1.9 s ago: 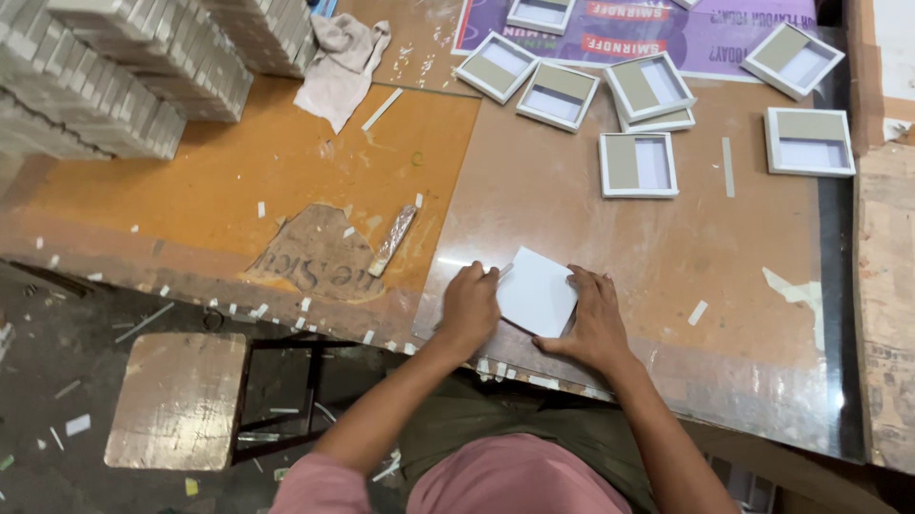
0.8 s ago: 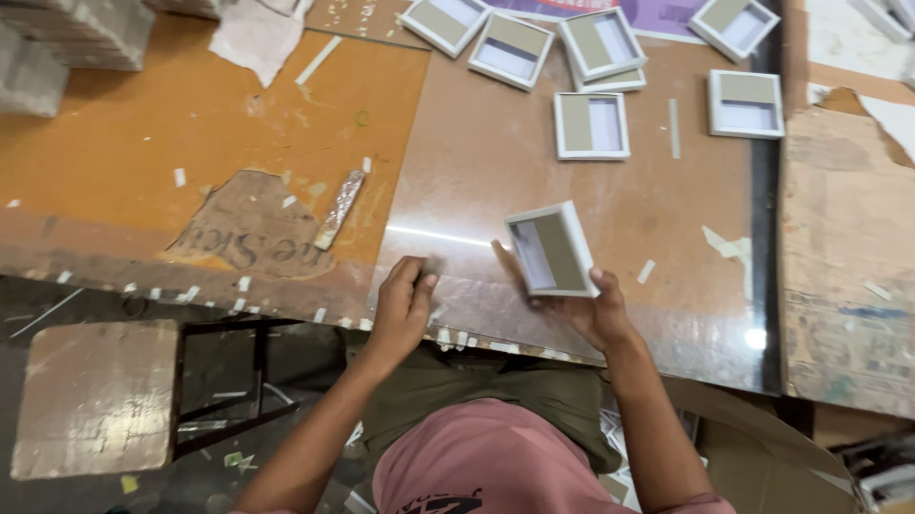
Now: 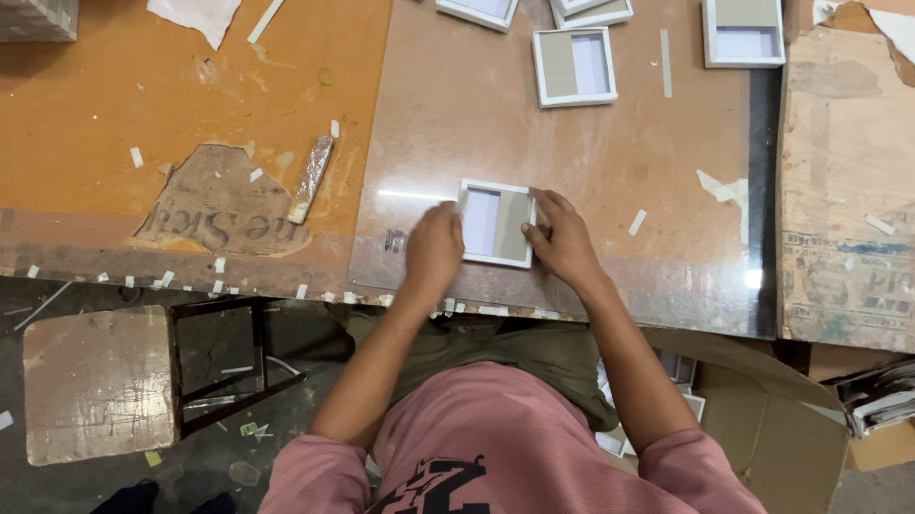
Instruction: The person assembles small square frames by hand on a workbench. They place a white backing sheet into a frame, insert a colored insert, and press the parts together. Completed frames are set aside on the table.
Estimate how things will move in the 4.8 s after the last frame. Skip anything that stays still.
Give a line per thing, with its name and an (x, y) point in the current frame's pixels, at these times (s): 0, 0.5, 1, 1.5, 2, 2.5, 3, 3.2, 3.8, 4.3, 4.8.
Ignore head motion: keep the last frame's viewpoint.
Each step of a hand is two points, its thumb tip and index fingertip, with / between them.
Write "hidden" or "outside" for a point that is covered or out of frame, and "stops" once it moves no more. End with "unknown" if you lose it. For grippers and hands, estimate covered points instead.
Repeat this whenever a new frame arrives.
white square frame with beige insert: (496, 224) (669, 350) hidden hidden hidden hidden hidden hidden hidden hidden hidden
white square frame with beige insert: (575, 67) (575, 67) (574, 70) (583, 119) stops
white square frame with beige insert: (583, 4) (583, 4) (583, 4) outside (467, 189) (485, 259) (468, 273) (485, 264) (510, 252) (505, 255) (493, 247)
flat hand tool with taped handle: (457, 208) (562, 328) (485, 300) (427, 326) (395, 259) (407, 295) (427, 248) (471, 211) hidden hidden (490, 199)
left hand: (459, 217)/(456, 208) (560, 332)/(562, 328) (493, 296)/(502, 291) (430, 298)/(440, 302) (398, 267)/(402, 258) (438, 295)/(454, 276) (424, 263)/(426, 242) (467, 229)/(469, 209) (492, 224)/(501, 207) (495, 236)/(503, 220) (475, 212)/(484, 203)
right hand: (527, 225)/(535, 186) (689, 375)/(700, 304) (528, 108)/(570, 71) (529, 44)/outside (476, 255)/(464, 204) (466, 312)/(475, 253) (478, 329)/(462, 274) (463, 313)/(491, 248) (465, 295)/(529, 238) (464, 303)/(543, 237) (460, 296)/(521, 232)

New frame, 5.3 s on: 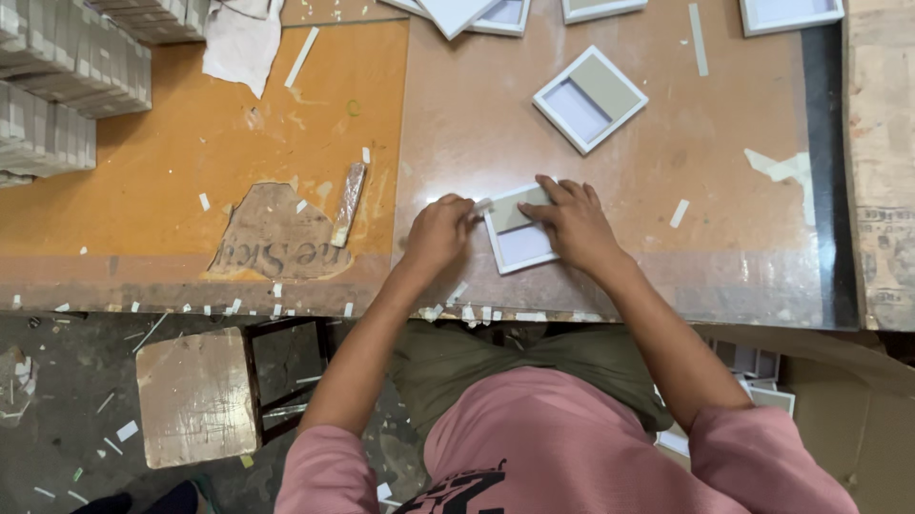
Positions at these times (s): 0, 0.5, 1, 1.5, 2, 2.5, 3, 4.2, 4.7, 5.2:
white square frame with beige insert: (523, 228) (526, 220) (538, 209) (514, 219) (520, 230) (510, 241) (494, 255) (514, 254) stops
flat hand tool with taped handle: (476, 210) (455, 275) (451, 252) (447, 231) (496, 257) (456, 215) (473, 194) (461, 224) (524, 275) (481, 220)
left hand: (472, 218)/(476, 215) (485, 270)/(497, 255) (466, 277)/(471, 261) (451, 234)/(454, 221) (491, 265)/(496, 241) (487, 208)/(498, 174) (480, 200)/(484, 191) (490, 217)/(494, 200) (518, 280)/(524, 265) (483, 217)/(482, 197)
right hand: (540, 225)/(522, 207) (532, 217)/(529, 203) (504, 272)/(515, 234) (485, 258)/(498, 253) (545, 260)/(531, 267) (539, 268)/(519, 270) (515, 292)/(506, 285) (522, 295)/(521, 248) (525, 299)/(507, 256) (532, 291)/(508, 223)

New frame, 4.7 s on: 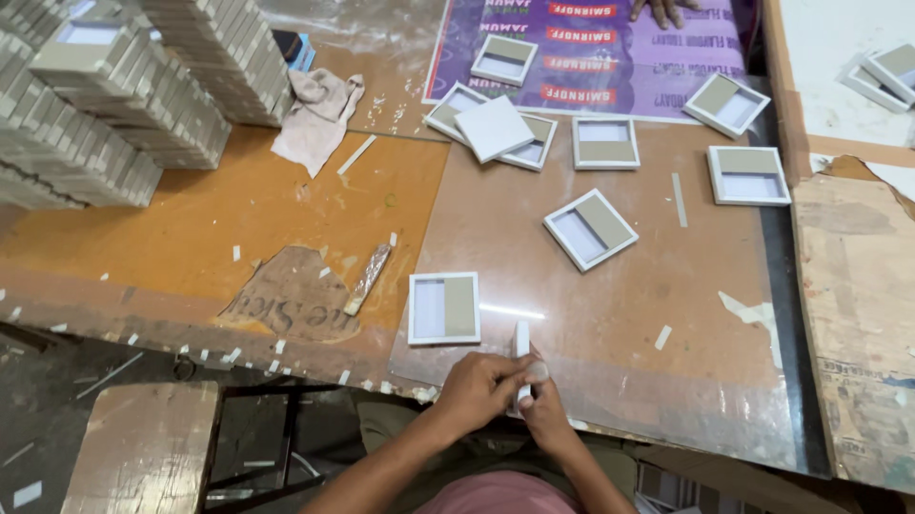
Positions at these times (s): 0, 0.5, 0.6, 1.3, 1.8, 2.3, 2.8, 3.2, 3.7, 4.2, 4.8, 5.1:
white square frame with beige insert: (522, 357) (521, 357) (518, 357) (519, 353) (535, 349) (535, 346) (528, 329) (544, 337) (549, 337) (543, 343) (606, 355) (757, 471)
flat hand tool with taped handle: (530, 373) (498, 315) (496, 310) (483, 262) (493, 297) (478, 329) (463, 360) (452, 385) (518, 315) (518, 319) (440, 360) (441, 349)
left hand: (526, 376)/(532, 363) (501, 313)/(502, 296) (500, 316)/(502, 297) (486, 272)/(487, 264) (541, 304)/(551, 298) (519, 362)/(530, 345) (564, 364)/(567, 355) (511, 381)/(519, 359) (511, 326)/(510, 313) (581, 341)/(584, 334) (476, 372)/(483, 352) (475, 360)/(480, 341)
right hand: (526, 397)/(511, 355) (537, 389)/(519, 323) (546, 379)/(514, 330) (562, 372)/(541, 360) (519, 394)/(575, 331) (532, 396)/(587, 336) (513, 374)/(537, 314) (540, 388)/(584, 336) (548, 393)/(594, 333) (552, 393)/(602, 333) (592, 404)/(659, 361) (726, 503)/(847, 504)

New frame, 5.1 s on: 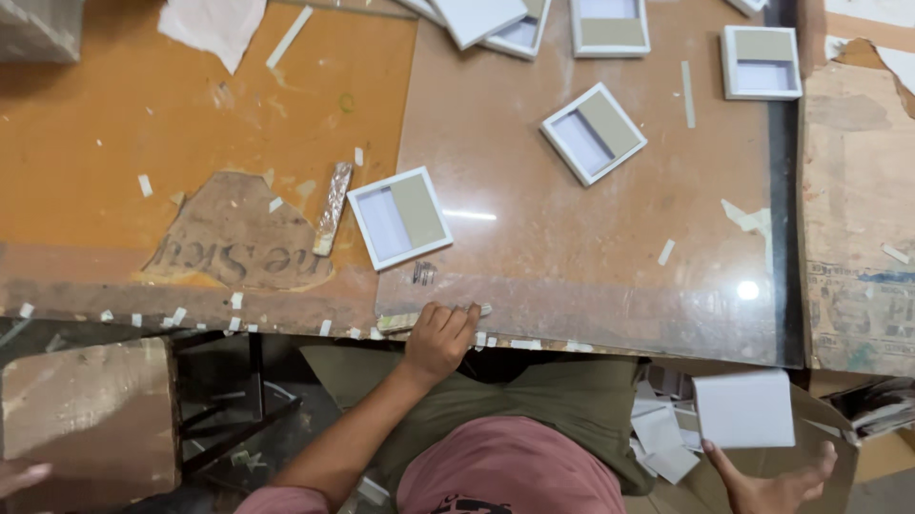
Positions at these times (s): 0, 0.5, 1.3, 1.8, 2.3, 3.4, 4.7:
white square frame with beige insert: (400, 217) (400, 217) (420, 220) (423, 221) (423, 223) (414, 212) (414, 212)
left hand: (468, 326)/(475, 306) (479, 320)/(479, 314) (473, 314)/(479, 302) (474, 320)/(482, 303) (473, 317)/(481, 303) (477, 308)/(480, 301) (475, 308)/(479, 300)
right hand: (711, 439)/(827, 441) (441, 272)/(443, 219) (419, 265)/(419, 247) (423, 268)/(423, 249) (425, 270)/(423, 252) (454, 223)/(458, 214) (447, 220)/(460, 217)

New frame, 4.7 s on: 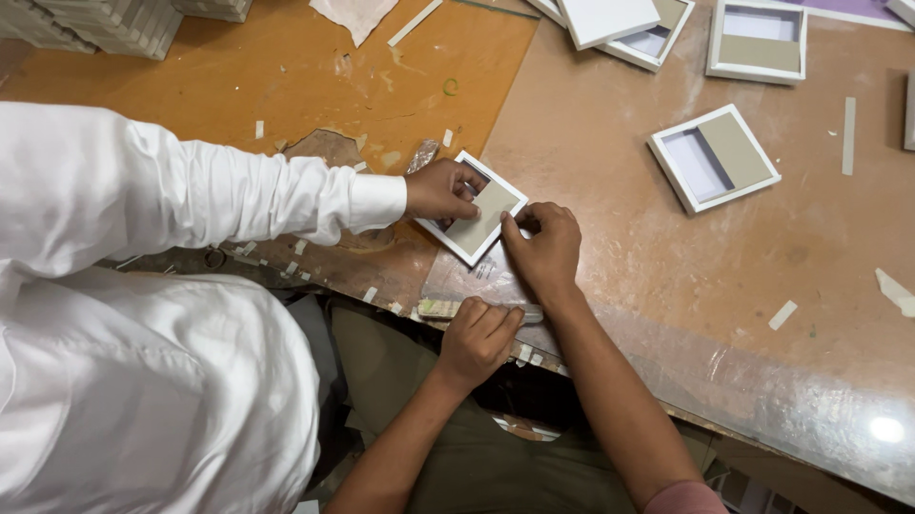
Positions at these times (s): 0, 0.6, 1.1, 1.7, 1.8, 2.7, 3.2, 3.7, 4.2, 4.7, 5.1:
white square frame with beige insert: (470, 207) (470, 207) (470, 207) (470, 207) (470, 207) (472, 200) (522, 235) (561, 290) (552, 286) (556, 268) (520, 275)
flat hand tool with taped handle: (472, 310) (471, 309) (472, 308) (471, 308) (471, 309) (455, 306) (451, 306) (525, 351) (525, 338) (545, 316) (548, 315)
left hand: (514, 320)/(519, 311) (513, 319)/(520, 307) (515, 316)/(521, 305) (514, 317)/(518, 306) (515, 316)/(518, 306) (513, 318)/(517, 307) (507, 320)/(516, 306) (567, 357)/(590, 333) (567, 318)/(581, 298) (550, 327)/(556, 297) (546, 328)/(552, 301)
right hand: (505, 219)/(520, 221) (509, 215)/(520, 220) (511, 214)/(521, 220) (510, 217)/(520, 224) (509, 217)/(520, 225) (441, 252)/(448, 210) (522, 266)/(521, 244) (611, 360)/(559, 309) (574, 349)/(546, 309) (543, 346)/(538, 308) (565, 328)/(539, 324)

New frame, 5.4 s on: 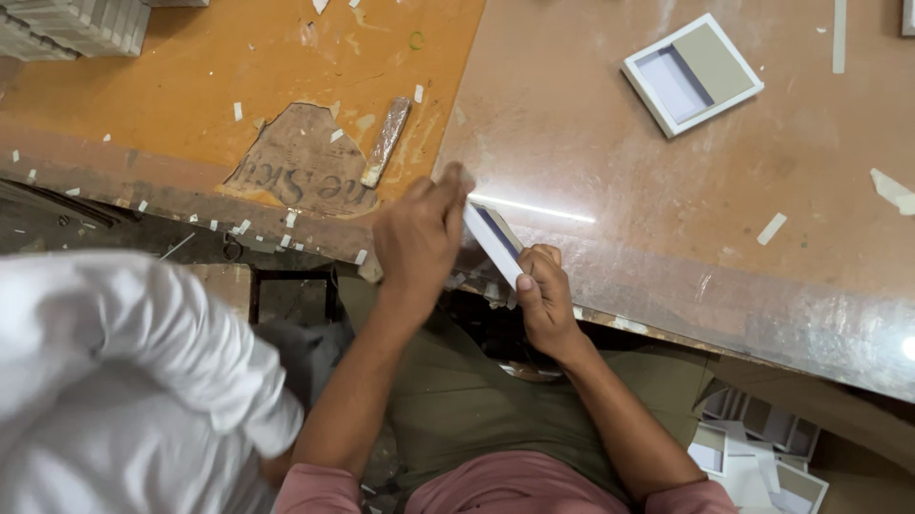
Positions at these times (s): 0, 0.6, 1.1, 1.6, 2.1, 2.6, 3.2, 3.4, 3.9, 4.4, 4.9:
white square frame with beige insert: (496, 244) (529, 223) (552, 221) (509, 245) (505, 243) (511, 238) (506, 265) (500, 268) (513, 222) (511, 265) (534, 238)
flat hand tool with taped handle: (415, 228) (490, 262) (501, 281) (469, 287) (415, 225) (480, 281) (415, 252) (442, 181) (470, 255) (440, 186) (436, 253)
left hand: (468, 191)/(463, 167) (505, 278)/(504, 230) (524, 297)/(515, 256) (511, 272)/(525, 244) (477, 210)/(475, 182) (526, 307)/(504, 240) (485, 214)/(479, 197) (457, 171)/(457, 166) (483, 264)/(484, 237) (440, 185)/(440, 161) (470, 259)/(493, 244)
right hand: (521, 277)/(523, 288) (506, 302)/(503, 272) (548, 266)/(529, 274) (551, 295)/(523, 284) (528, 290)/(529, 299) (508, 313)/(507, 282) (519, 300)/(510, 288) (510, 314)/(509, 282) (502, 282)/(514, 248) (500, 316)/(524, 266) (514, 291)/(526, 233)

